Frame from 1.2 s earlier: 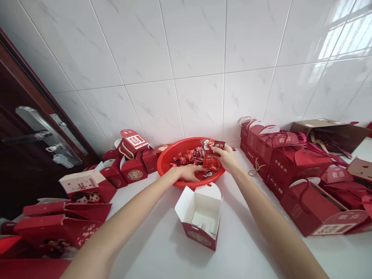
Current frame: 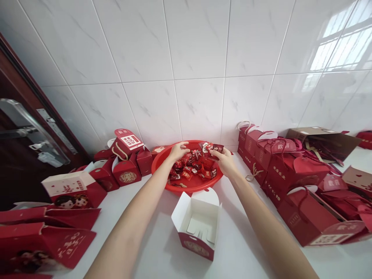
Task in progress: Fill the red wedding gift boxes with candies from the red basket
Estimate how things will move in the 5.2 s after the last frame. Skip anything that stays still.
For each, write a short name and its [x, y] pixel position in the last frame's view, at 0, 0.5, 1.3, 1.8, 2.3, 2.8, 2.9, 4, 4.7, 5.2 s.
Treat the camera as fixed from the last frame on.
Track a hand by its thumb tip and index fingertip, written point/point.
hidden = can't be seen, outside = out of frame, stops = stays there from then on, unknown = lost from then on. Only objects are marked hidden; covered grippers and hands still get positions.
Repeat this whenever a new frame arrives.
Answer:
bunch of dark red wrapped candies: [212, 149] [212, 149] [212, 149] [208, 149] [206, 152] [204, 156] [204, 155] [205, 155] [202, 161] [210, 159]
red and white heart-pattern candy packet: hidden hidden [193, 154] [186, 148] [183, 163] [183, 174] [186, 173] [187, 171] [176, 160] [193, 213]
left hand: [191, 150]/[190, 146] [193, 174]/[201, 173] [192, 153]/[194, 154] [183, 150]/[179, 144] [188, 165]/[188, 160] [188, 167]/[169, 186] [189, 168]/[173, 187] [200, 182]/[197, 173] [185, 165]/[187, 162] [193, 199]/[203, 186]
right hand: [209, 149]/[211, 148] [209, 151]/[210, 150] [209, 151]/[210, 148] [203, 151]/[203, 148] [199, 154]/[200, 153] [195, 160]/[196, 157] [196, 158]/[197, 157] [197, 159]/[200, 157] [192, 167]/[197, 158] [200, 166]/[204, 159]

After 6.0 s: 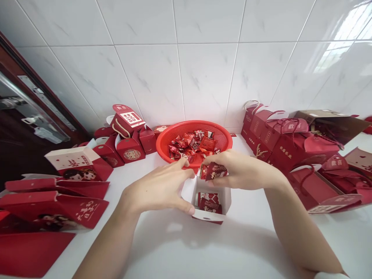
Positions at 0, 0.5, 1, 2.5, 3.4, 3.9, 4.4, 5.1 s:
small red gift box with gold emblem: [208, 201] [208, 202] [209, 202] [214, 211] [206, 195] [325, 155] [340, 165] [352, 173]
bunch of dark red wrapped candies: [213, 171] [208, 164] [207, 201] hidden hidden hidden hidden hidden
left hand: [196, 209]/[193, 183] [198, 216]/[199, 182] [198, 218]/[195, 185] [210, 209]/[209, 195] [202, 187]/[195, 193] [195, 167]/[192, 167] stops
right hand: [211, 183]/[207, 180] [209, 172]/[210, 168] [215, 175]/[214, 171] [224, 195]/[222, 194] [200, 206]/[203, 183] [353, 165]/[352, 133] unknown

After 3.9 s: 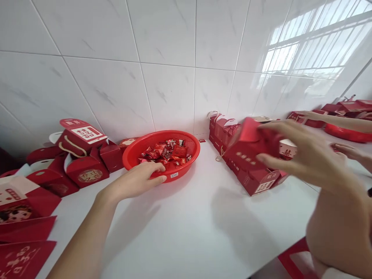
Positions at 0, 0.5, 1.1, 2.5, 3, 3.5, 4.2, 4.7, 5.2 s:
small red gift box with gold emblem: [251, 149] [266, 155] [276, 159] [272, 160] stops
red gift bag with oval window: outside outside outside outside outside [87, 253] [160, 212] stops

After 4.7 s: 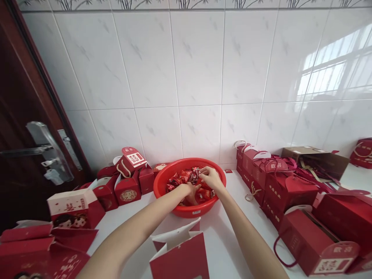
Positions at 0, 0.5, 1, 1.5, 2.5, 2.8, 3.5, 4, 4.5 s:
bunch of red and pink wrapped candies: [195, 175] [200, 174] [204, 173] stops
left hand: [194, 211]/[202, 191] [195, 182]/[202, 177] [201, 169]/[203, 168] [196, 168]/[198, 174] [189, 191]/[187, 180] [189, 192]/[187, 186] [190, 183]/[190, 181] [189, 196]/[189, 183] [191, 181]/[194, 169]
right hand: [200, 175]/[199, 174] [201, 174]/[201, 172] [199, 178]/[201, 173] [202, 176]/[202, 171] [204, 172]/[206, 167] [204, 171]/[206, 168] [203, 173]/[205, 169] stops

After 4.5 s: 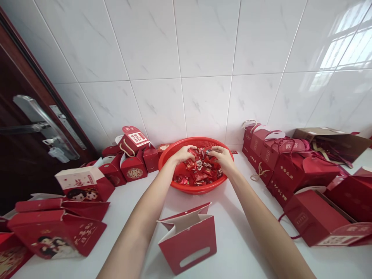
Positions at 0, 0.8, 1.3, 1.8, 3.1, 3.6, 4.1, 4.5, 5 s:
left hand: [195, 161]/[198, 149] [200, 151]/[196, 137] [191, 166]/[186, 163] [191, 186]/[191, 179] [194, 189]/[207, 185] [201, 167]/[203, 158] [198, 166]/[200, 158] [192, 187]/[188, 181] [196, 190]/[202, 188]

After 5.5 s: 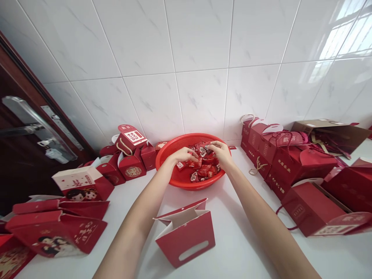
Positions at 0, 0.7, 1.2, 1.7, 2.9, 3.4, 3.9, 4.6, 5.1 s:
red gift bag with oval window: [186, 234] [186, 234] [186, 234] [186, 234] [186, 234] [186, 234] [186, 234] [187, 200] [188, 201]
bunch of red and pink wrapped candies: [204, 150] [204, 150] [203, 150] [203, 150] [195, 147] [194, 149] [214, 140] [204, 164] [190, 168]
white and red candy packet: hidden hidden hidden hidden [184, 153] [176, 154] [195, 146] [187, 174] hidden
left hand: [199, 162]/[199, 160] [196, 158]/[196, 154] [189, 165]/[188, 163] unknown
right hand: [206, 146]/[208, 146] [206, 147]/[208, 146] [206, 146]/[208, 146] [205, 147]/[208, 146] [193, 150]/[197, 146] [190, 156]/[194, 150] [205, 146]/[212, 140] [201, 169]/[197, 167] [194, 167]/[182, 162]

